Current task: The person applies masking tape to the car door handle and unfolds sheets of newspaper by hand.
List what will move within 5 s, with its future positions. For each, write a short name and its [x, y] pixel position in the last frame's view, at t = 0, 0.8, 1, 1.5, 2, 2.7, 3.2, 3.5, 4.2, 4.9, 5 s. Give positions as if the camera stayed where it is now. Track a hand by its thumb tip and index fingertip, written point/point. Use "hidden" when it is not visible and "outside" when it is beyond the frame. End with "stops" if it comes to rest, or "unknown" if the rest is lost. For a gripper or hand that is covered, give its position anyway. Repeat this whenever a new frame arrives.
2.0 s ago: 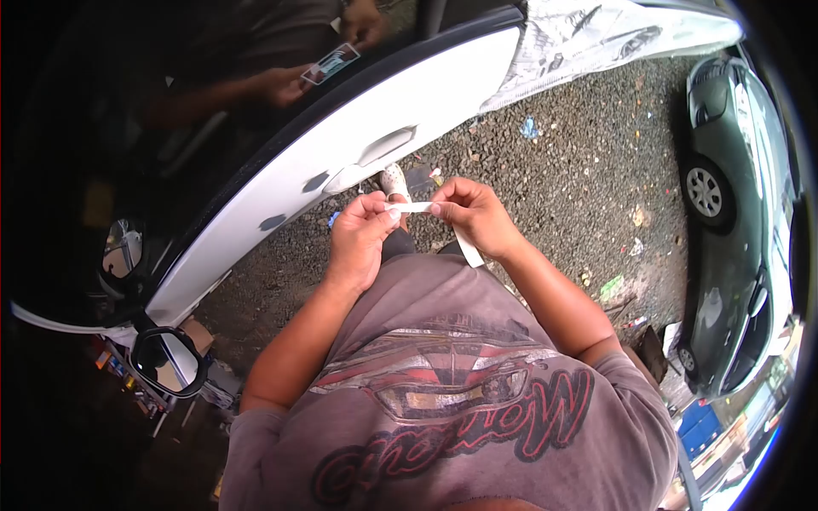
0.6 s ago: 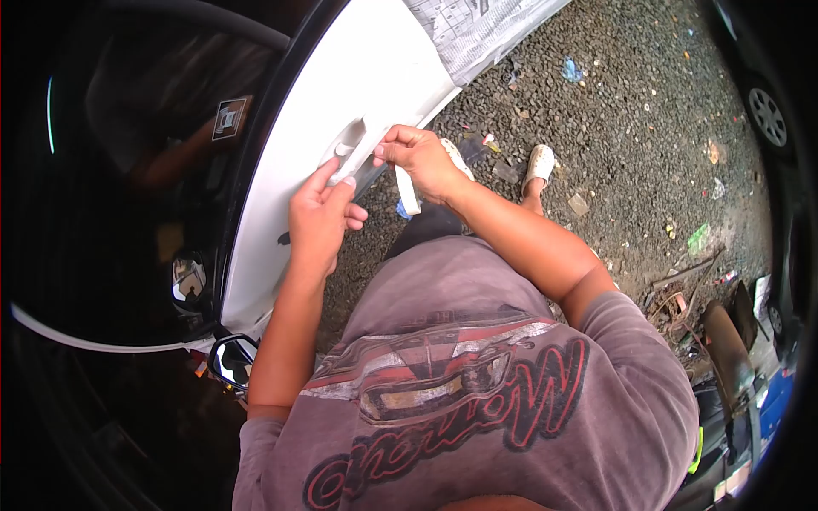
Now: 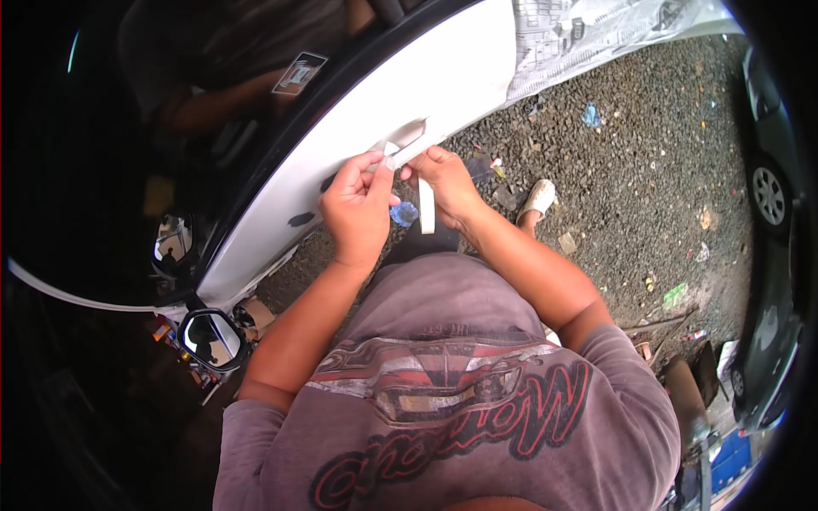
masking tape roll: [426, 206] [427, 208] [424, 204] [423, 212] [426, 213] [437, 222] [445, 217] [430, 196] [436, 198] [506, 253] [499, 262]
strip of masking tape: [391, 156] [393, 156] [394, 153] [400, 164] [409, 171] [402, 166] [396, 166] [388, 167] [395, 166] [367, 174] [367, 174]
left hand: [388, 164]/[382, 152] [387, 159]/[384, 148] [382, 157]/[380, 148] [387, 166]/[385, 154] [397, 185]/[393, 172] [394, 168]/[398, 145] [399, 196]/[385, 153] [387, 196]/[375, 153] [394, 167]/[384, 147] [484, 240]/[488, 208] [494, 241]/[498, 214]
right hand: [408, 155]/[402, 162] [407, 159]/[403, 163] [409, 156]/[408, 163] [411, 165]/[410, 171] [412, 173]/[412, 173] [414, 182]/[407, 175] [415, 177]/[411, 169] [408, 169]/[415, 159] [408, 172]/[399, 156] [494, 265]/[486, 167] [496, 279]/[491, 169]

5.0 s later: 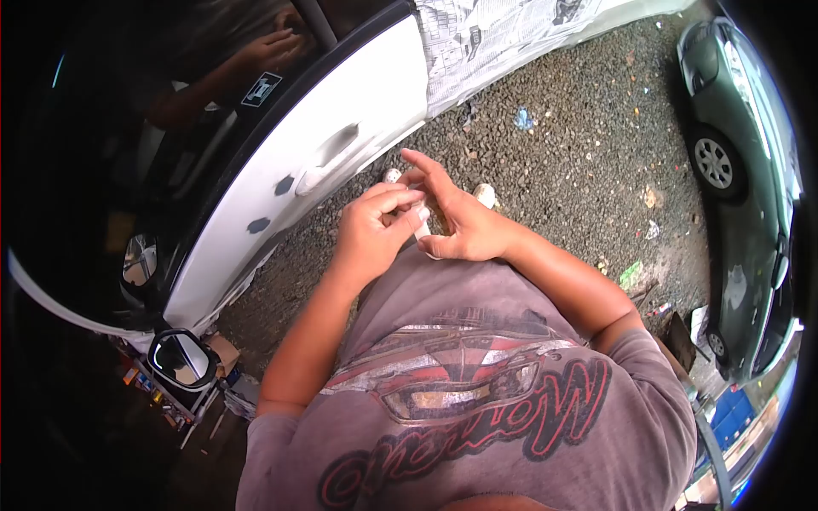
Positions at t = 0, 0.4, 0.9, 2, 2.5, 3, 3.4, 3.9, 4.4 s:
masking tape roll: [424, 229] [421, 243] [450, 283] [440, 255] hidden hidden hidden hidden hidden
strip of masking tape: hidden hidden [380, 265] [318, 259] [350, 201] [312, 171] [340, 153] [335, 158] [333, 160]
left hand: [418, 211]/[419, 190] [397, 220]/[399, 223] [337, 253]/[342, 258] [279, 263]/[284, 265] [316, 215]/[315, 214] [351, 200]/[357, 194] [360, 165]/[366, 145] [353, 166]/[355, 148] [352, 167]/[344, 154]
right hand: [425, 244]/[408, 153] [435, 273]/[396, 184] [465, 314]/[394, 249] [405, 206]/[390, 195] [375, 187]/[382, 185] [329, 142]/[329, 139] [333, 153]/[317, 141] [330, 162]/[318, 146] [334, 154]/[312, 142]

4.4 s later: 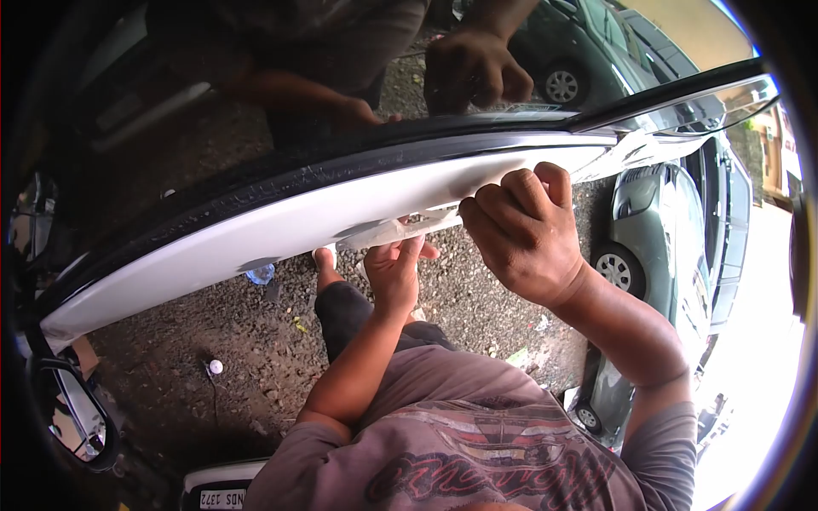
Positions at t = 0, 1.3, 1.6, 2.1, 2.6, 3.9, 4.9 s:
strip of masking tape: [429, 224] [428, 225] [431, 227] [446, 236] [440, 226] hidden hidden
left hand: [416, 232]/[410, 211] [432, 227]/[432, 220] [438, 239]/[441, 235] [436, 253]/[438, 243] [444, 241]/[444, 237] [450, 236]/[439, 218] [542, 336]/[536, 308]
right hand: [484, 234]/[475, 205] [475, 249]/[463, 223] [464, 262]/[464, 248] [472, 280]/[465, 263] [512, 310]/[511, 305] [530, 316]/[534, 310] [546, 334]/[564, 287]

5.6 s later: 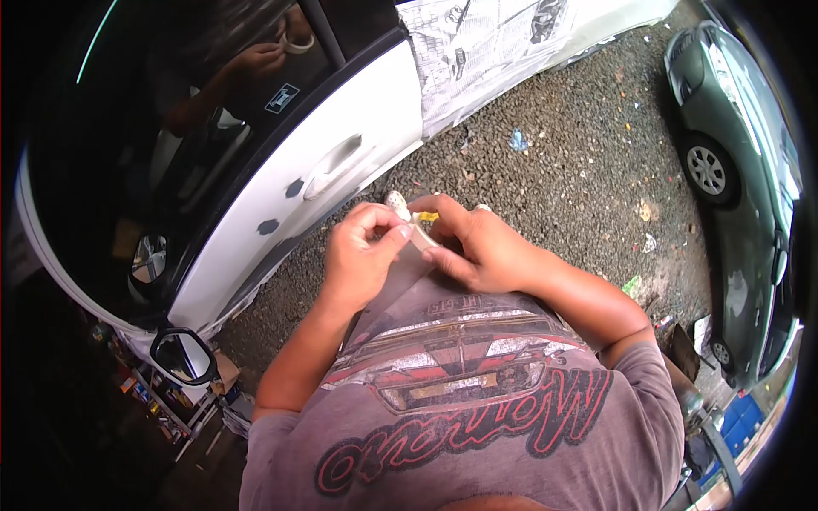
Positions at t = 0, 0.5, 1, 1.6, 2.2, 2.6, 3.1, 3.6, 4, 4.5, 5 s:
masking tape roll: [427, 234] [422, 213] [479, 174] [390, 173] [387, 168] [374, 158] [363, 160] [359, 164] [352, 171] [352, 189] [344, 186]
strip of masking tape: hidden [384, 220] [320, 211] [354, 184] [356, 153] [355, 160] stops
left hand: [405, 233]/[403, 228] [352, 221]/[350, 220] [284, 214]/[285, 211] [328, 185]/[324, 182] [339, 212]/[338, 202] [361, 188]/[364, 177] [360, 182]/[359, 166] [360, 169]/[357, 156] [368, 162]/[367, 153] stops
right hand: [433, 257]/[419, 219] [422, 220]/[430, 229] [476, 161]/[469, 152] [381, 187]/[383, 191] [380, 150]/[381, 159] [353, 135]/[358, 144] [340, 140]/[347, 149] [340, 142]/[346, 152] [336, 148]/[342, 156] [342, 167]/[348, 169] [339, 161]/[345, 164]

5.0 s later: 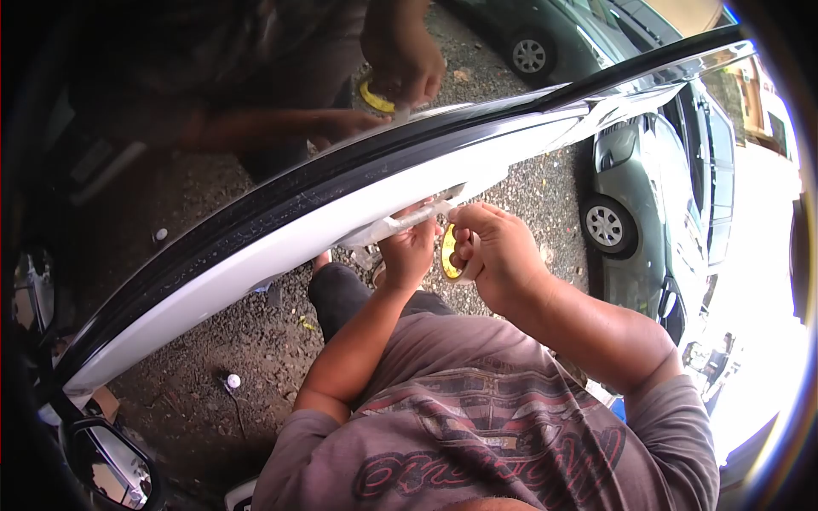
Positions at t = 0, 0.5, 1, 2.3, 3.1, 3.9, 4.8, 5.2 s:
masking tape roll: [454, 253] [455, 257] [460, 266] hidden [585, 272] [594, 247] [604, 212] [570, 144]
strip of masking tape: hidden hidden hidden hidden [579, 292] [522, 319] [498, 272] [447, 206]
left hand: [433, 210]/[434, 201] [436, 221]/[439, 216] [424, 231]/[437, 218] [453, 220]/[436, 207] [586, 307]/[587, 309] [493, 324]/[486, 315] [444, 272]/[448, 269] [416, 242]/[410, 217]
right hand: [453, 216]/[459, 223] [453, 227]/[458, 234] [449, 224]/[452, 233] [501, 248]/[491, 245] [574, 292]/[575, 265] [583, 258]/[587, 218] [550, 275]/[560, 278] [511, 201]/[515, 193]

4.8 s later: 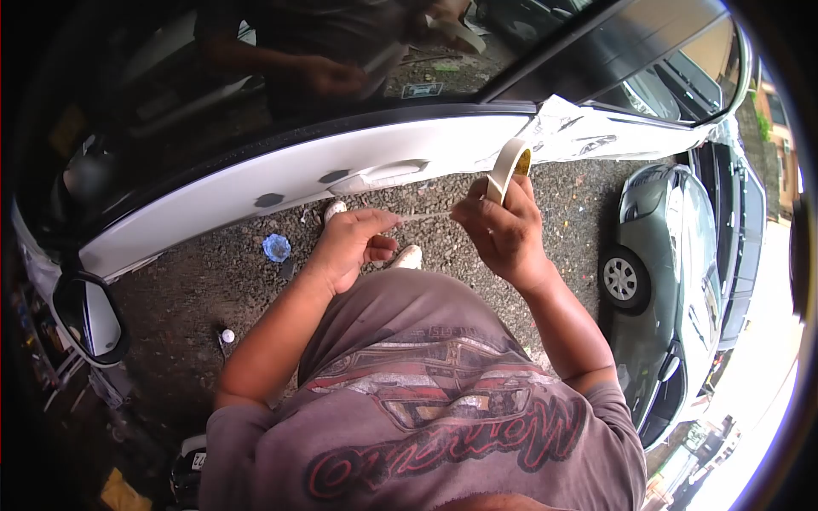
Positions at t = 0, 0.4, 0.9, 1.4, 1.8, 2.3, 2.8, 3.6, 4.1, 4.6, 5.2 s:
masking tape roll: [510, 170] [489, 121] [465, 126] [462, 127] [462, 130] [455, 154] [456, 166] [468, 223] [495, 251] [507, 272] [482, 272]
strip of masking tape: [426, 217] [410, 175] [399, 176] [401, 177] [404, 178] [412, 179] [414, 181] hidden hidden hidden hidden
left hand: [390, 216]/[398, 220] [390, 208]/[393, 193] [391, 190]/[393, 177] [407, 187]/[409, 178] [410, 184]/[412, 175] [415, 192]/[420, 192] [407, 205]/[413, 188] [417, 186]/[406, 176] [410, 182]/[403, 165] [499, 266]/[499, 249] [471, 272]/[472, 269]
right hand: [462, 220]/[462, 215] [443, 165]/[440, 154] [427, 165]/[418, 154] [423, 168]/[416, 155] [427, 169]/[418, 159] [430, 198]/[423, 191] [430, 205]/[420, 193] [443, 250]/[441, 237] [476, 268]/[478, 253] [503, 293]/[518, 247] [483, 272]/[480, 272]

